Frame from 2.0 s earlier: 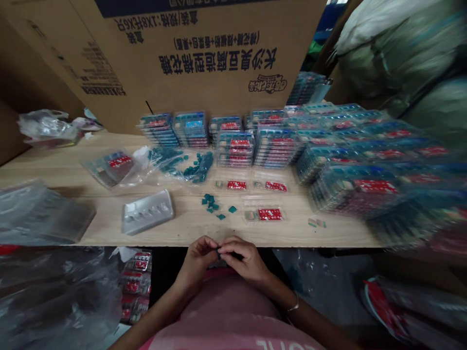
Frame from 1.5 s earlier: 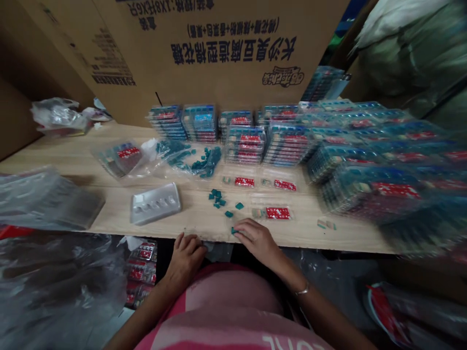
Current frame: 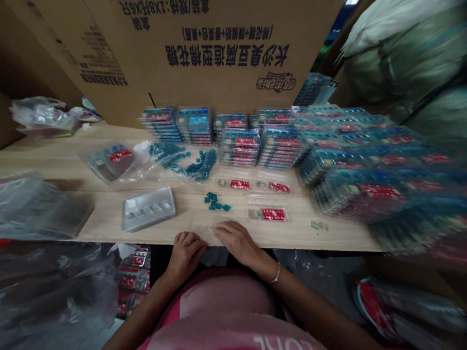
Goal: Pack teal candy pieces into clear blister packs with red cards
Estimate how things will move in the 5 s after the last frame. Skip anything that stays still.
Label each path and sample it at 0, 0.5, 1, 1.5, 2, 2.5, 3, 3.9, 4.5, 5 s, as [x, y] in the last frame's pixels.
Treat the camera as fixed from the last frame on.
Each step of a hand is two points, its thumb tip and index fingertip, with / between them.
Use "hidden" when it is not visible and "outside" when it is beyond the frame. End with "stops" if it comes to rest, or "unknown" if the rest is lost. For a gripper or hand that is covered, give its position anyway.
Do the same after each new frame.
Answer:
clear plastic blister tray: [212, 228] [213, 228] [213, 228] [213, 228] [214, 229] [211, 257] stops
teal candy piece: [224, 225] [218, 231] [218, 246] [219, 233] [219, 232] hidden hidden hidden hidden hidden
teal candy piece: [226, 207] [226, 207] [226, 207] [226, 207] [225, 208] [212, 223] [221, 231] [230, 221] [219, 220] [219, 222]
left hand: [204, 247]/[206, 247] [216, 234]/[218, 228] [220, 247]/[221, 244] [211, 241]/[215, 235] [210, 239]/[214, 233] [210, 236]/[210, 231] [204, 268]/[207, 264] [157, 218]/[155, 214] [146, 214]/[145, 213] [143, 217]/[142, 214]
right hand: [219, 237]/[215, 238] [220, 232]/[220, 230] [223, 247]/[223, 251] [224, 240]/[221, 242] [229, 213]/[225, 215] [214, 224]/[217, 226] [221, 232]/[224, 235] [232, 222]/[229, 224] [218, 224]/[215, 222] [207, 214]/[208, 216]

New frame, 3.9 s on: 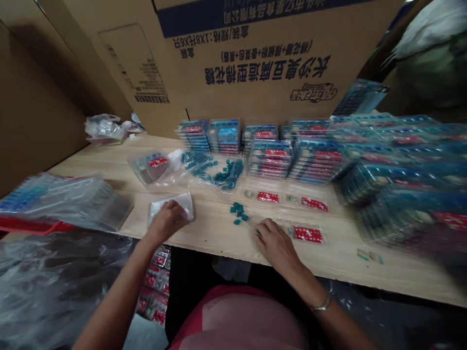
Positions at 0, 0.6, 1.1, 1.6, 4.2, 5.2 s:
teal candy piece: [258, 233] [245, 231] [244, 233] stops
left hand: [186, 220]/[184, 217] [177, 215]/[175, 215] [175, 218]/[173, 216] [178, 213]/[179, 212] unknown
right hand: [259, 234]/[256, 236] [243, 234]/[241, 232] [233, 223]/[233, 224] [268, 250]/[268, 255] [293, 251]/[291, 253] [291, 261]/[288, 263]

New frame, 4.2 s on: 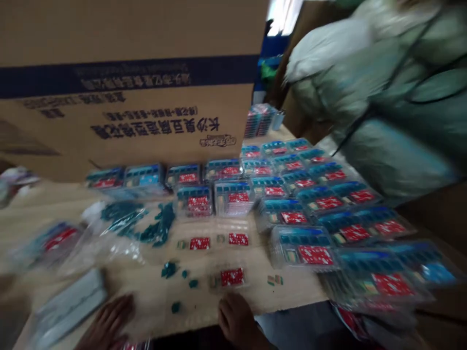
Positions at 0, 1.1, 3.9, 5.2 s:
right hand: [222, 309]/[220, 312] [221, 320]/[220, 322] outside outside

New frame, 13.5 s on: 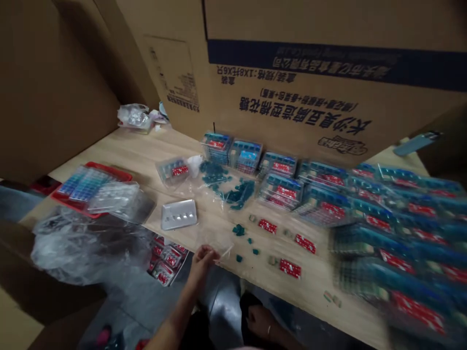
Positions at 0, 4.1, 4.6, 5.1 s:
clear plastic blister tray: [217, 242] hidden hidden [224, 272]

